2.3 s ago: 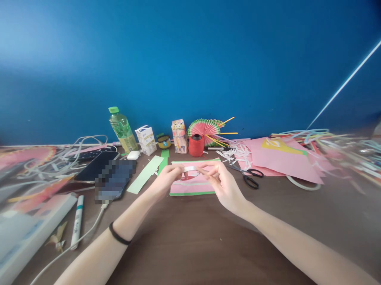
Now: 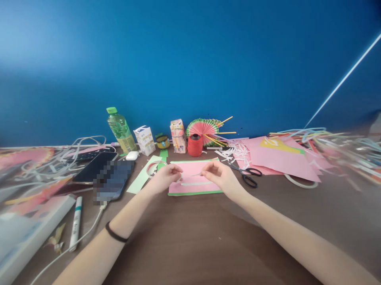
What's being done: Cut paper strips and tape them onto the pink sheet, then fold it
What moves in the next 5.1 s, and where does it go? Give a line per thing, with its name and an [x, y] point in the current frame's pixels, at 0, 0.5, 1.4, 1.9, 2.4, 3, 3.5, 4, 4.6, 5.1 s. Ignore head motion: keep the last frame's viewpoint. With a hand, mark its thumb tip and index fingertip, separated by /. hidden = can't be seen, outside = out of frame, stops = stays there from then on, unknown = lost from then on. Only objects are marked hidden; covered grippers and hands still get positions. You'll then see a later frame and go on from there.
short piece of white tape: [195, 175] [197, 184] [199, 189] [199, 188] [199, 188] [200, 185] [200, 184] [200, 184] [199, 185] [196, 181]
left hand: [181, 176]/[182, 174] [197, 183]/[196, 183] [204, 184]/[200, 186] [203, 184]/[200, 185] [198, 187]/[202, 185] [203, 189]/[202, 185] [199, 189]/[200, 173] [198, 192]/[197, 170] [200, 184]/[202, 183] [197, 181]/[194, 186]
right hand: [202, 173]/[205, 173] [202, 182]/[205, 178] [199, 183]/[203, 179] [201, 181]/[203, 179] [201, 181]/[203, 179] [201, 181]/[203, 181] [203, 180]/[200, 178] [201, 179]/[202, 178] [202, 177]/[198, 171] [200, 176]/[198, 176]

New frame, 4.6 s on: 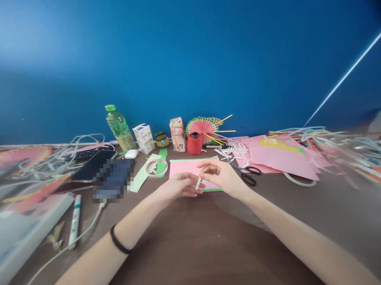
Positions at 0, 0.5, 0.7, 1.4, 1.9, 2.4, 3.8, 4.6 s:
thin pale green paper strip: hidden hidden [194, 183] [194, 183] [208, 183] [203, 171] [200, 177] [199, 175]
short piece of white tape: [198, 183] [195, 179] [190, 173] [184, 175] [186, 176] [188, 175] [195, 178] [195, 175]
left hand: [199, 182]/[201, 181] [196, 180]/[193, 184] [191, 175]/[187, 178] [185, 175]/[180, 177] [184, 179]/[182, 180] [185, 176]/[186, 176] [192, 177]/[194, 179] [192, 175]/[194, 178]
right hand: [201, 176]/[197, 169] [199, 175]/[197, 174] [201, 175]/[198, 173] [202, 183]/[200, 182] [200, 185]/[199, 185] [208, 171]/[201, 171] [198, 178]/[200, 182] [198, 174]/[199, 180]

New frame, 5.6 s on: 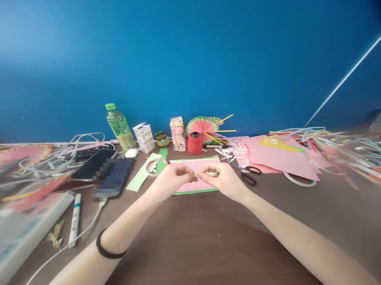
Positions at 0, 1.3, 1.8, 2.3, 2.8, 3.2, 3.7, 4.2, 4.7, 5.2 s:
white tape roll: [157, 166] [157, 166] [157, 166] [157, 166] [157, 164] [157, 163] [190, 161] [189, 168] [189, 167] [186, 167]
thin pale green paper strip: [199, 175] [200, 177] [194, 180] [194, 184] [197, 182] [202, 181] stops
left hand: [196, 176]/[197, 180] [192, 176]/[193, 183] [191, 180]/[189, 188] [181, 181]/[178, 187] [171, 166]/[169, 172] [162, 168]/[160, 170] [185, 165]/[184, 167] [193, 172]/[195, 169] [192, 175]/[194, 168] [190, 172]/[188, 171]
right hand: [199, 174]/[200, 180] [197, 177]/[200, 183] [200, 176]/[199, 180] [204, 182]/[207, 184] [207, 181]/[209, 183] [209, 174]/[206, 174] [207, 168]/[199, 158] [203, 175]/[191, 164] [199, 172]/[200, 173] [222, 161]/[218, 156]

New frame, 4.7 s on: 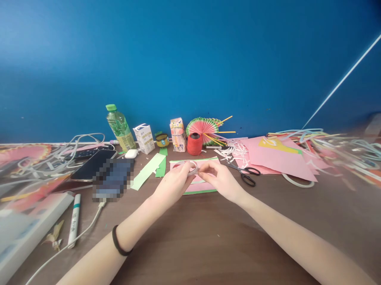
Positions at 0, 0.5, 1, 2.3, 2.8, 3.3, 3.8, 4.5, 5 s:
white tape roll: [190, 168] [187, 167] [185, 166] [182, 167] [181, 167] [181, 167] [185, 181] [169, 169] [160, 162]
black-handled scissors: [246, 174] [246, 174] [245, 174] hidden [257, 137] [253, 138] [235, 167] [232, 157] [231, 160]
left hand: [192, 176]/[194, 169] [191, 172]/[188, 171] [186, 168]/[184, 169] [183, 170]/[181, 170] [183, 169]/[181, 171] [183, 170]/[182, 170] [192, 170]/[193, 172] [175, 159]/[174, 165] [166, 156]/[163, 157]
right hand: [199, 173]/[200, 174] [221, 162]/[218, 157] [248, 174]/[244, 167] unknown

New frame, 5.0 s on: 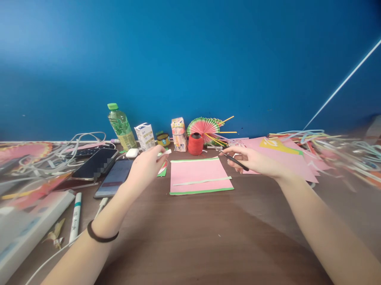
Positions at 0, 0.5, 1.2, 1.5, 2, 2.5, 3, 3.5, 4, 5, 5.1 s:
white tape roll: [163, 161] [181, 170] [185, 172] [185, 172] [185, 173] [186, 173] [187, 173] [183, 173] [196, 171] [191, 171] [194, 173]
black-handled scissors: [233, 160] [229, 176] [226, 177] [225, 177] [226, 177] [226, 176] [228, 179] [235, 168] [242, 165] [244, 170] [244, 170]
left hand: [168, 155]/[165, 156] [186, 171]/[187, 170] [192, 173]/[191, 172] [192, 172]/[190, 172] [192, 173]/[191, 172] [191, 174]/[191, 173] [190, 174]/[191, 172] [185, 166]/[189, 168] [193, 170]/[195, 167] [195, 169]/[195, 170] [198, 171]/[197, 168]
right hand: [227, 163]/[221, 156] [234, 181]/[220, 178] [229, 183]/[216, 179] [228, 183]/[214, 177] [229, 183]/[214, 177] [231, 183]/[217, 177] [231, 187]/[219, 179] [232, 170]/[226, 168] [245, 167]/[244, 162] [204, 178]/[197, 180] [204, 177]/[201, 181]

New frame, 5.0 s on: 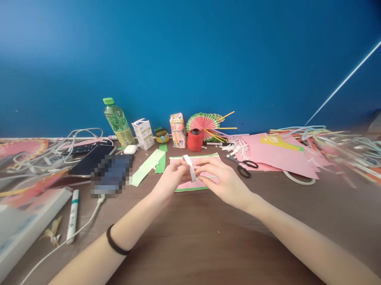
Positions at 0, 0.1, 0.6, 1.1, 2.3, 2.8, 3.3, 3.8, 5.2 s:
left hand: [193, 166]/[193, 166] [196, 168]/[195, 164] [197, 173]/[196, 160] [196, 171]/[194, 159] [198, 170]/[202, 161] [194, 166]/[196, 162] [196, 168]/[196, 155] [195, 173]/[194, 154] [193, 172]/[205, 168]
right hand: [203, 175]/[195, 177] [203, 174]/[199, 178] [205, 174]/[197, 179] [202, 179]/[196, 184] [202, 179]/[197, 183] [202, 182]/[196, 186] [202, 185]/[195, 190] [201, 185]/[196, 189] [215, 157]/[219, 160]

